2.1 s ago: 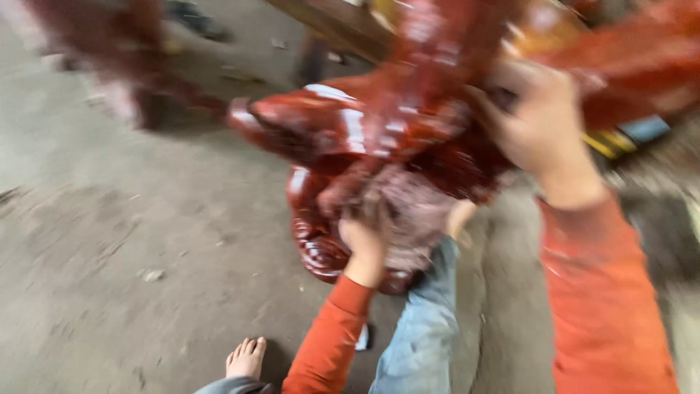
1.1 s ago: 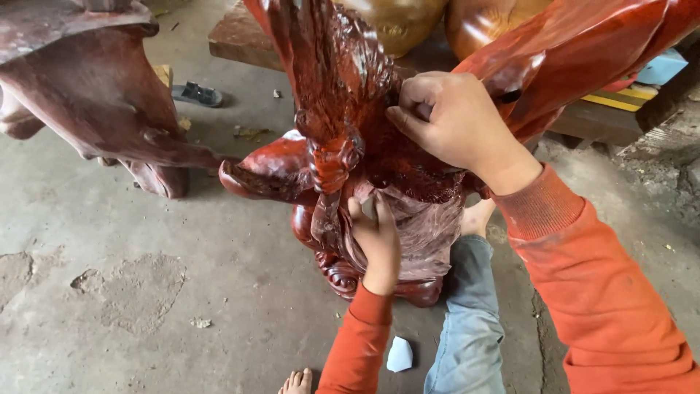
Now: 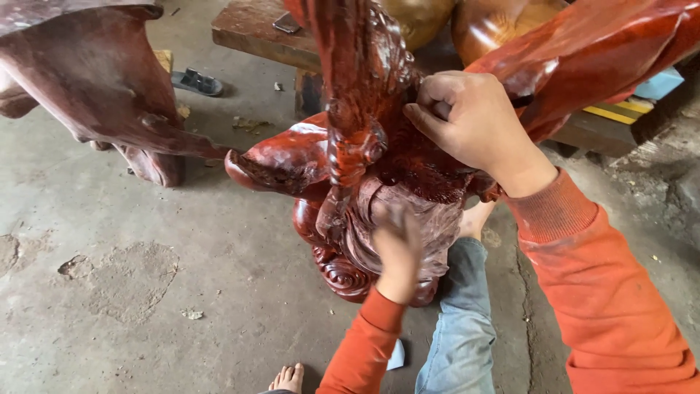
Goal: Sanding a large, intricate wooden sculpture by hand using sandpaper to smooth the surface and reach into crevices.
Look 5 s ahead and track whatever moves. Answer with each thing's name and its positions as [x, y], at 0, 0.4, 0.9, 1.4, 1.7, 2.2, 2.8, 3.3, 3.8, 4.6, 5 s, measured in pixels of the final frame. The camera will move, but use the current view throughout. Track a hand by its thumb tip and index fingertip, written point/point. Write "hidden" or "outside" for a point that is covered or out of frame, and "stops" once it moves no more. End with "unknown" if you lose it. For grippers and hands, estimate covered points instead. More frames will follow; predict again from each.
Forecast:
small folded piece of sandpaper: [396, 216] [367, 212] [392, 220] [374, 217] [380, 224] [387, 223] [368, 222] [371, 201] [360, 210] [372, 213] [396, 210]
left hand: [406, 212]/[406, 210] [376, 205]/[373, 212] [401, 210]/[397, 213] [382, 209]/[381, 231] [395, 212]/[386, 204] [398, 215]/[396, 206] [372, 210]/[372, 209] [373, 199]/[367, 189] [372, 200]/[373, 207] [387, 207]/[390, 221] [408, 210]/[406, 200]

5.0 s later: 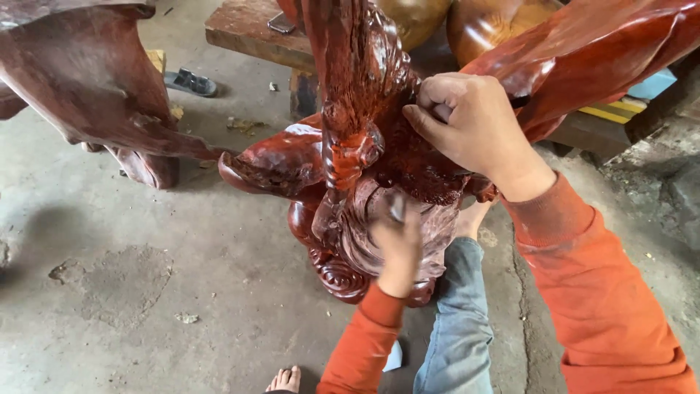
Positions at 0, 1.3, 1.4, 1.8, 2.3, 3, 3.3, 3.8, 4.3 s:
small folded piece of sandpaper: [396, 208] hidden hidden hidden [375, 256] [379, 289] [398, 273] [422, 230] [374, 236]
left hand: [408, 208]/[407, 197] [424, 212]/[425, 211] [422, 207]/[423, 206] [417, 212]/[412, 214] [377, 256]/[382, 244] [387, 293]/[386, 284] [388, 279]/[397, 254] [335, 176]/[325, 173] [353, 188]/[350, 171]
right hand: [415, 112]/[438, 118] [408, 99]/[424, 107] [407, 100]/[424, 107] [416, 100]/[430, 109] [444, 156]/[462, 106] [389, 297]/[391, 277] [406, 275]/[401, 265] [408, 216]/[410, 217] [369, 226]/[383, 235]

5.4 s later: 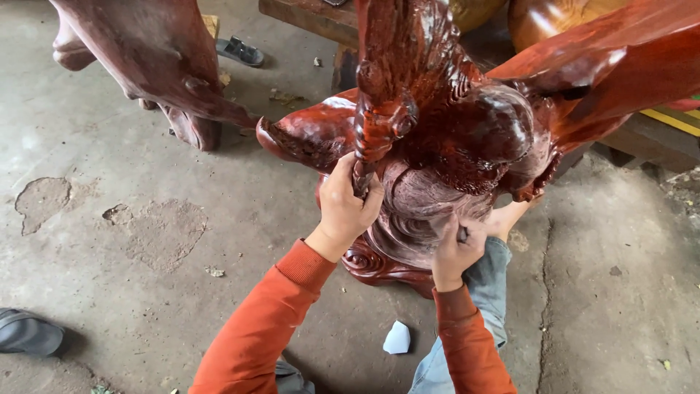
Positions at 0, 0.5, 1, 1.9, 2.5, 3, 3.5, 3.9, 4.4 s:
small folded piece of sandpaper: [462, 233] [463, 235] [446, 243] [449, 230] [461, 215] [469, 221] [441, 226] [434, 225] [422, 229]
left hand: [374, 179]/[371, 154] [373, 176]/[369, 158] [379, 164]/[370, 156] [382, 166]/[375, 158] [375, 172]/[360, 151] [381, 167]/[370, 154] [377, 164]/[374, 157] [378, 170]/[373, 152] [379, 171]/[374, 149]
right hand: [454, 217]/[457, 219] [456, 217]/[455, 226] [447, 232]/[452, 238] [447, 219]/[450, 223] [464, 203]/[468, 208] [460, 203]/[457, 210] [445, 217]/[454, 220] [447, 215]/[447, 218] [437, 217]/[438, 221]

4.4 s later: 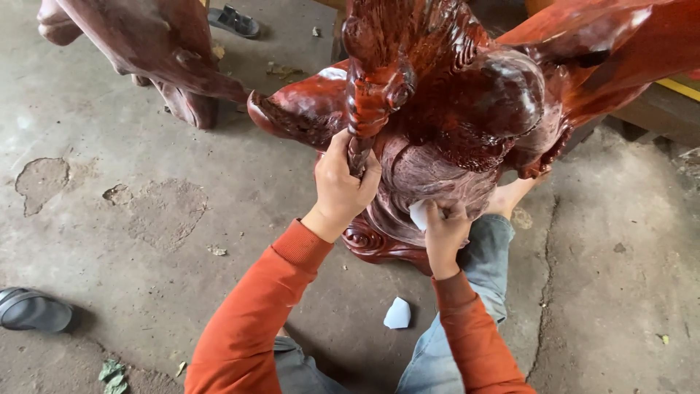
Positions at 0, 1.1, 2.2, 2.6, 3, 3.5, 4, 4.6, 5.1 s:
small folded piece of sandpaper: [419, 213] [393, 215] hidden hidden [439, 242] [451, 233] [469, 222] [457, 237] [448, 242]
right hand: [434, 202]/[435, 205] [388, 213]/[392, 215] [388, 195]/[391, 208] [386, 195]/[391, 212] [432, 236]/[445, 232] [454, 226]/[457, 223] [472, 219]/[475, 211] [458, 230]/[454, 237] [454, 240]/[450, 237]

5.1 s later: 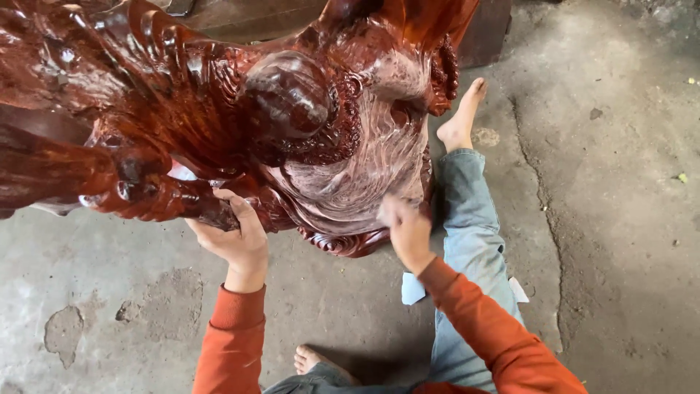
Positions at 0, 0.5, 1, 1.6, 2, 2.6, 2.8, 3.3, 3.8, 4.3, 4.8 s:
small folded piece of sandpaper: [387, 212] [411, 205] [416, 181] [431, 187] [440, 190] [417, 199] [416, 197] hidden hidden hidden hidden
left hand: [233, 187]/[198, 184] [239, 188]/[205, 183] [222, 208]/[183, 202] [226, 207]/[178, 207] [233, 201]/[179, 199] [237, 195]/[206, 191] [233, 194]/[210, 194] [229, 193]/[221, 201] [230, 194]/[218, 201] [234, 202]/[211, 189] [233, 207]/[209, 190]
right hand: [390, 208]/[388, 206] [405, 198]/[410, 199] [402, 191]/[414, 182] [383, 212]/[391, 213] [428, 185]/[437, 183] [415, 192]/[423, 197] [414, 191]/[426, 186] [397, 197]/[406, 208] [406, 191]/[416, 195] [403, 189]/[416, 197] [407, 201]/[415, 200]

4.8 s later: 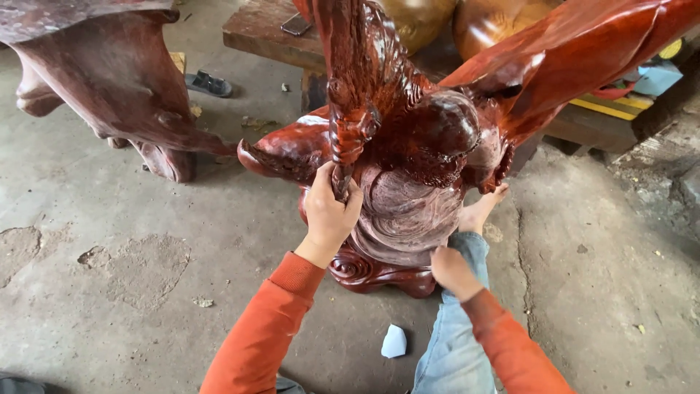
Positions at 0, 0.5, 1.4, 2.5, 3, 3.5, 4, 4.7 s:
small folded piece of sandpaper: hidden hidden hidden [457, 238] [447, 243] [437, 249] [446, 246] [460, 242]
left hand: [350, 185]/[343, 163] [350, 178]/[342, 165] [351, 172]/[336, 156] [366, 179]/[339, 155] [361, 175]/[339, 154] [351, 167]/[341, 155] [357, 175]/[343, 156] [353, 176]/[336, 159]
right hand: [431, 255]/[438, 257] [430, 248]/[437, 247] [437, 242]/[442, 246] [458, 238]/[457, 240] [456, 237]/[457, 232] [440, 236]/[440, 235] [464, 238]/[473, 241] [461, 243]/[470, 223]

